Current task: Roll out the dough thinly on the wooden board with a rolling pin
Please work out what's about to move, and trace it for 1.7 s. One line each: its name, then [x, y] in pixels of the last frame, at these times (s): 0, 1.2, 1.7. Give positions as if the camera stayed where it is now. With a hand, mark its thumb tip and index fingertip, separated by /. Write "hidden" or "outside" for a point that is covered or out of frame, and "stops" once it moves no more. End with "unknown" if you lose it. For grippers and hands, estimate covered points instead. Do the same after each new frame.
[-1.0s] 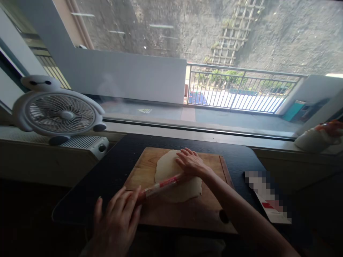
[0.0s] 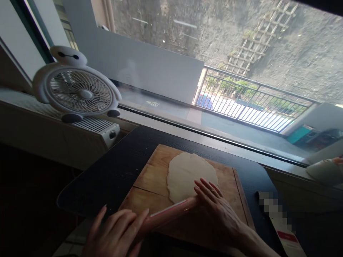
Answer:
wooden rolling pin with red and white label: [170, 213] [161, 202] [159, 186]
right hand: [198, 203]/[190, 186] [184, 186]/[181, 171] [175, 155]/[176, 149]

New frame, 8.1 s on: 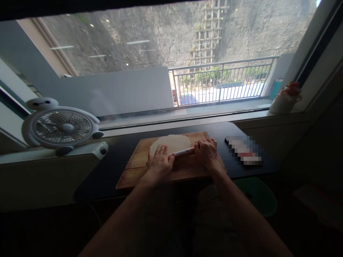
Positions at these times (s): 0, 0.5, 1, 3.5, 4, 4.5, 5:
wooden rolling pin with red and white label: [181, 153] [181, 151] [181, 147] [177, 146] [177, 150] [180, 147] [182, 142]
flat sheet of pale dough: [169, 151] [168, 150] [171, 151] [167, 150] [160, 159] stops
left hand: [172, 152]/[168, 145] [171, 147]/[168, 144] [171, 138]/[169, 136] unknown
right hand: [196, 141]/[197, 148] [196, 142]/[196, 148] [196, 141]/[196, 146] [196, 140]/[198, 145] [196, 141]/[196, 147] [196, 141]/[196, 147] [196, 142]/[194, 141]

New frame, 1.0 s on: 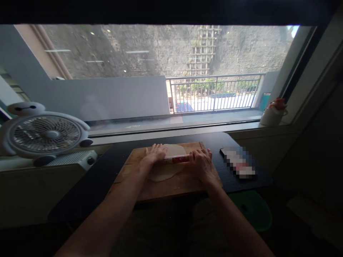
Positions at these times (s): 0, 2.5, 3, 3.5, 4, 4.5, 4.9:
wooden rolling pin with red and white label: [177, 158] [173, 157] [172, 162] [176, 159] [178, 153] [176, 161] [179, 151]
flat sheet of pale dough: [166, 163] [162, 163] [154, 172] [156, 172] [157, 171] [155, 171] [158, 171]

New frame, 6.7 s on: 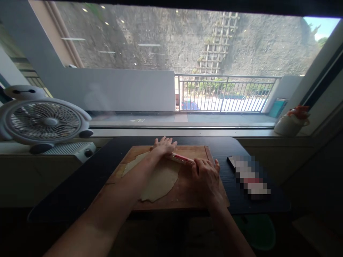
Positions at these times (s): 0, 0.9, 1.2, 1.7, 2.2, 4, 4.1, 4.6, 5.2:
wooden rolling pin with red and white label: [182, 158] [180, 162] [178, 169] [180, 160] [179, 162] [179, 164] [178, 168] [179, 162] [178, 167]
left hand: [177, 144]/[174, 142] [176, 147]/[173, 145] [169, 161]/[166, 155] [176, 148]/[172, 143] [173, 154]/[172, 154] [175, 153]/[172, 151] [172, 163]/[170, 158] [176, 147]/[172, 145] [171, 161]/[168, 154]
right hand: [196, 164]/[194, 164] [196, 164]/[194, 168] [194, 166]/[194, 172] [192, 165]/[189, 164] [195, 162]/[192, 161] [193, 163]/[192, 166] [194, 163]/[193, 169] [193, 162]/[192, 165] [193, 164]/[192, 169]

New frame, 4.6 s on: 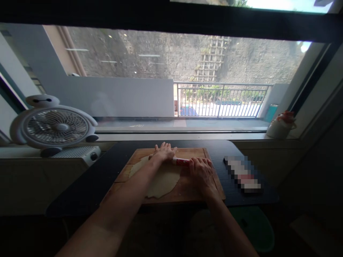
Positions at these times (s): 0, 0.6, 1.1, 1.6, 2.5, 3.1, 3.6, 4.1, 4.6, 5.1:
wooden rolling pin with red and white label: [180, 161] [179, 166] [179, 167] [186, 161] [187, 161] [186, 161] [183, 169] [185, 160] [180, 173] [179, 161]
left hand: [176, 149]/[173, 147] [173, 160]/[169, 155] [171, 164]/[170, 160] [184, 145]/[180, 143] [185, 143]/[181, 140] [184, 144]/[180, 141] [176, 156]/[174, 152] [184, 142]/[179, 140] [168, 166]/[168, 164] [172, 151]/[169, 147]
right hand: [192, 161]/[191, 163] [192, 162]/[192, 167] [193, 165]/[192, 169] [201, 158]/[201, 161] [200, 162]/[201, 159] [197, 163]/[200, 157] [191, 185]/[194, 170] [197, 158]/[199, 156] [189, 187]/[189, 173] [185, 155]/[187, 153]

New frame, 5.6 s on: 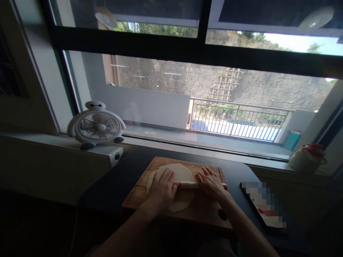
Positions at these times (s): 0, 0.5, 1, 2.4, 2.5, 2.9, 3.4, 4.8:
wooden rolling pin with red and white label: [190, 185] [190, 189] [180, 181] [189, 195] [186, 192] [173, 183] [185, 192] [177, 184]
left hand: [177, 183]/[177, 173] [181, 200]/[185, 188] [172, 187]/[173, 179] [180, 208]/[186, 196] [178, 205]/[182, 192] [165, 193]/[166, 183] [178, 203]/[181, 193] [161, 180]/[162, 175]
right hand: [198, 175]/[197, 176] [194, 182]/[195, 172] [178, 166]/[181, 163] [193, 186]/[193, 176] [187, 181]/[187, 173] [165, 167]/[168, 161] [187, 186]/[188, 176] [180, 182]/[178, 173]

